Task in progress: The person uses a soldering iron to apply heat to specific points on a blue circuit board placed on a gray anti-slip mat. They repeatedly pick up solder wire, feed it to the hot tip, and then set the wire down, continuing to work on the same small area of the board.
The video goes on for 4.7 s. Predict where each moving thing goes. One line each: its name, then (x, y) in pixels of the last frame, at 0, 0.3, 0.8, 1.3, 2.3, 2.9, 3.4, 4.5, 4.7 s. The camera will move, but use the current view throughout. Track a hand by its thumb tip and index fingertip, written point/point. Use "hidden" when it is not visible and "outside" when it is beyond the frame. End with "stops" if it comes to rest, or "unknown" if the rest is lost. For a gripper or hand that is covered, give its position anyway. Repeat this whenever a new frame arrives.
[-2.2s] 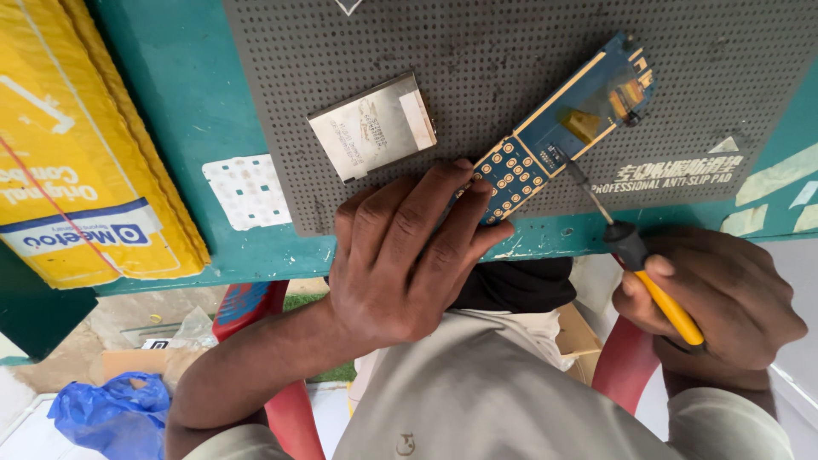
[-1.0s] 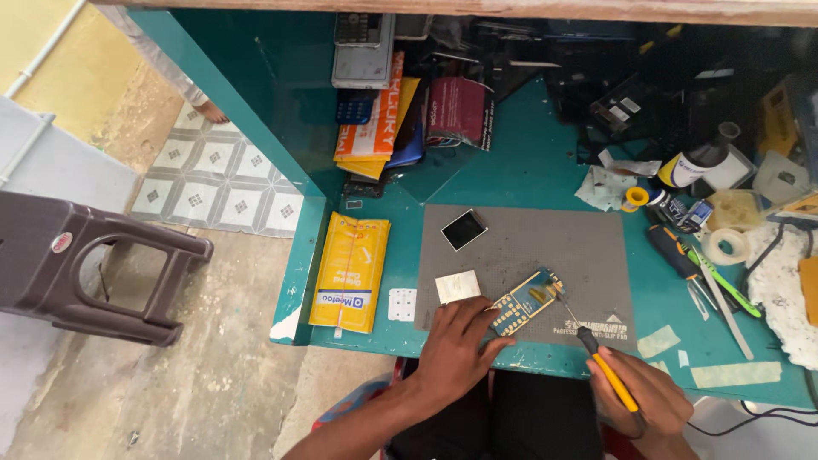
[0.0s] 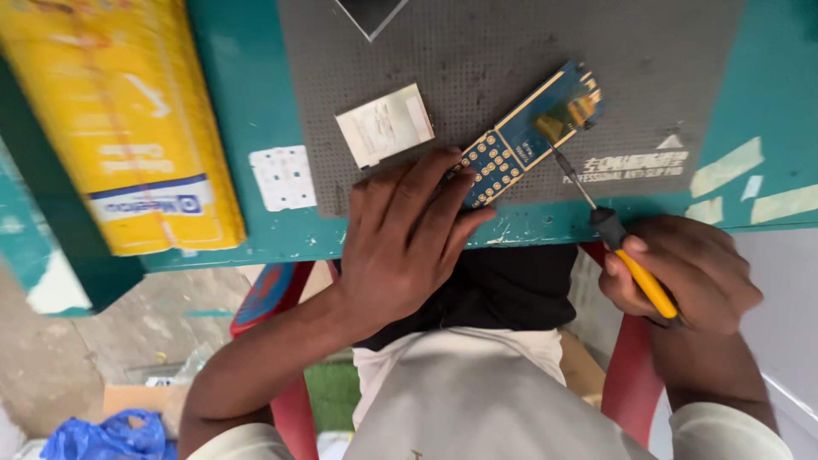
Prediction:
yellow-handled soldering iron: (619, 245) (617, 255) (608, 266) (603, 262) (604, 262) (603, 261) stops
right hand: (613, 247)/(638, 243) (606, 262)/(630, 259) (597, 279)/(621, 273) (591, 272)/(615, 264) stops

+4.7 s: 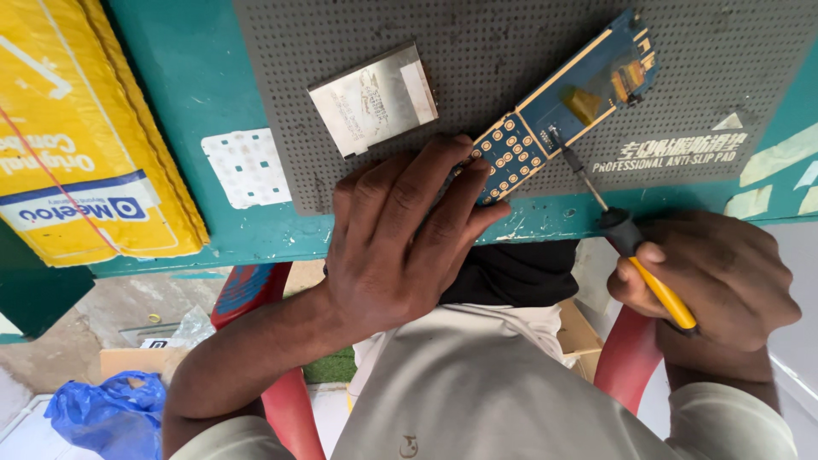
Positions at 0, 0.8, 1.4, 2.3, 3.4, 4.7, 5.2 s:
yellow-handled soldering iron: (628, 243) (626, 243) (629, 239) (629, 238) (626, 239) (632, 247) (710, 335)
left hand: (500, 214)/(472, 165) (489, 215)/(472, 163) (488, 211)/(470, 161) (489, 214)/(471, 160) (495, 209)/(470, 161) (492, 215)/(473, 165) (600, 332)/(602, 280)
right hand: (612, 257)/(646, 250) (618, 257)/(648, 247) (618, 252)/(647, 243) (621, 254)/(650, 243) (608, 257)/(645, 248) (617, 258)/(650, 252) (657, 302)/(673, 298)

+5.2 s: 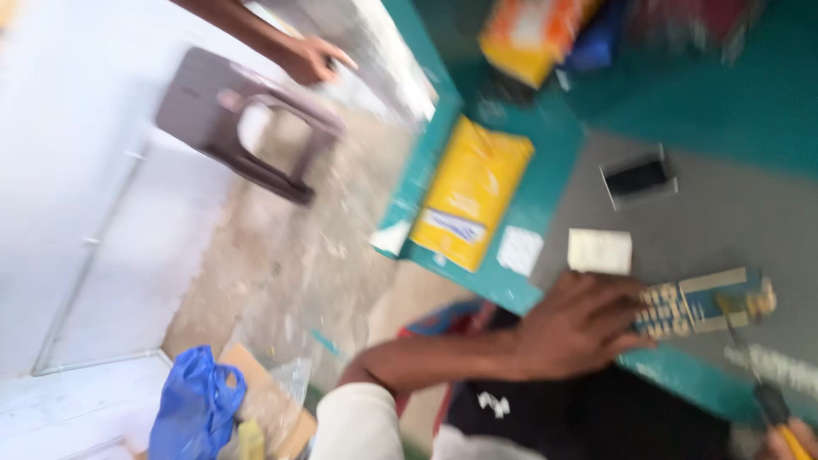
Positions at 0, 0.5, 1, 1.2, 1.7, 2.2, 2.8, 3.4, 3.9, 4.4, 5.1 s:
yellow-handled soldering iron: (777, 415) (798, 385) outside outside (775, 60) (770, 61) (777, 58) (784, 57) (745, 226) (672, 253) (668, 253)
left hand: (645, 349)/(643, 306) (631, 315)/(631, 274) (555, 219)/(543, 177) (561, 215)/(550, 175) (564, 215)/(550, 171) (565, 213)/(549, 171) (568, 211)/(552, 170) (570, 210)/(554, 168) (570, 207)/(557, 167) (567, 199)/(550, 164) (562, 195)/(547, 163)
right hand: (721, 379)/(734, 374) (779, 370)/(805, 368) outside outside (755, 89)/(778, 51) (752, 89)/(774, 51) (759, 85)/(783, 50) (769, 84)/(790, 51) (730, 229)/(767, 210) (669, 257)/(688, 248) (662, 259)/(679, 246)

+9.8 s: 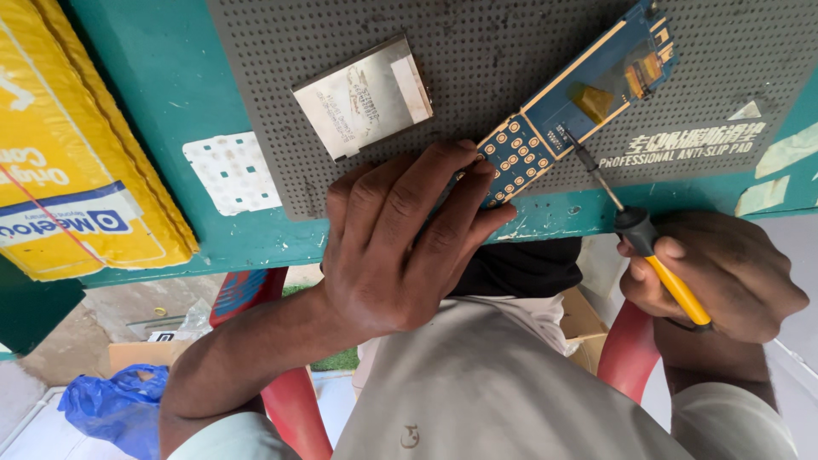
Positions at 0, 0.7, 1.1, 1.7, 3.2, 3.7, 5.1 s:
left hand: (504, 207)/(474, 169) (501, 220)/(471, 182) (501, 224)/(468, 180) (501, 221)/(471, 174) (502, 219)/(470, 176) (500, 219)/(472, 175) (495, 222)/(468, 177)

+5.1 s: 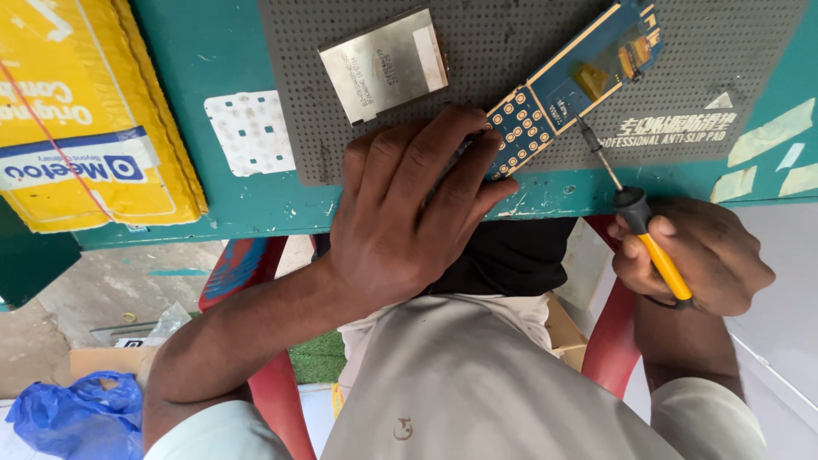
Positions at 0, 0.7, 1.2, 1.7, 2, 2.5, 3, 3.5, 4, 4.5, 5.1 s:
yellow-handled soldering iron: (639, 224) (649, 220) (643, 220) (629, 213) stops
left hand: (501, 187)/(482, 136) (498, 198)/(481, 144) (503, 197)/(481, 135) (508, 176)/(483, 123) (505, 168)/(482, 119) (505, 169)/(484, 120) (505, 172)/(482, 124) (505, 174)/(483, 127) (497, 176)/(484, 125) stops
right hand: (629, 235)/(659, 218) (645, 230)/(669, 219) (635, 230)/(665, 219) (621, 221)/(648, 208) (618, 222)/(647, 205) (619, 224)/(646, 207) stops

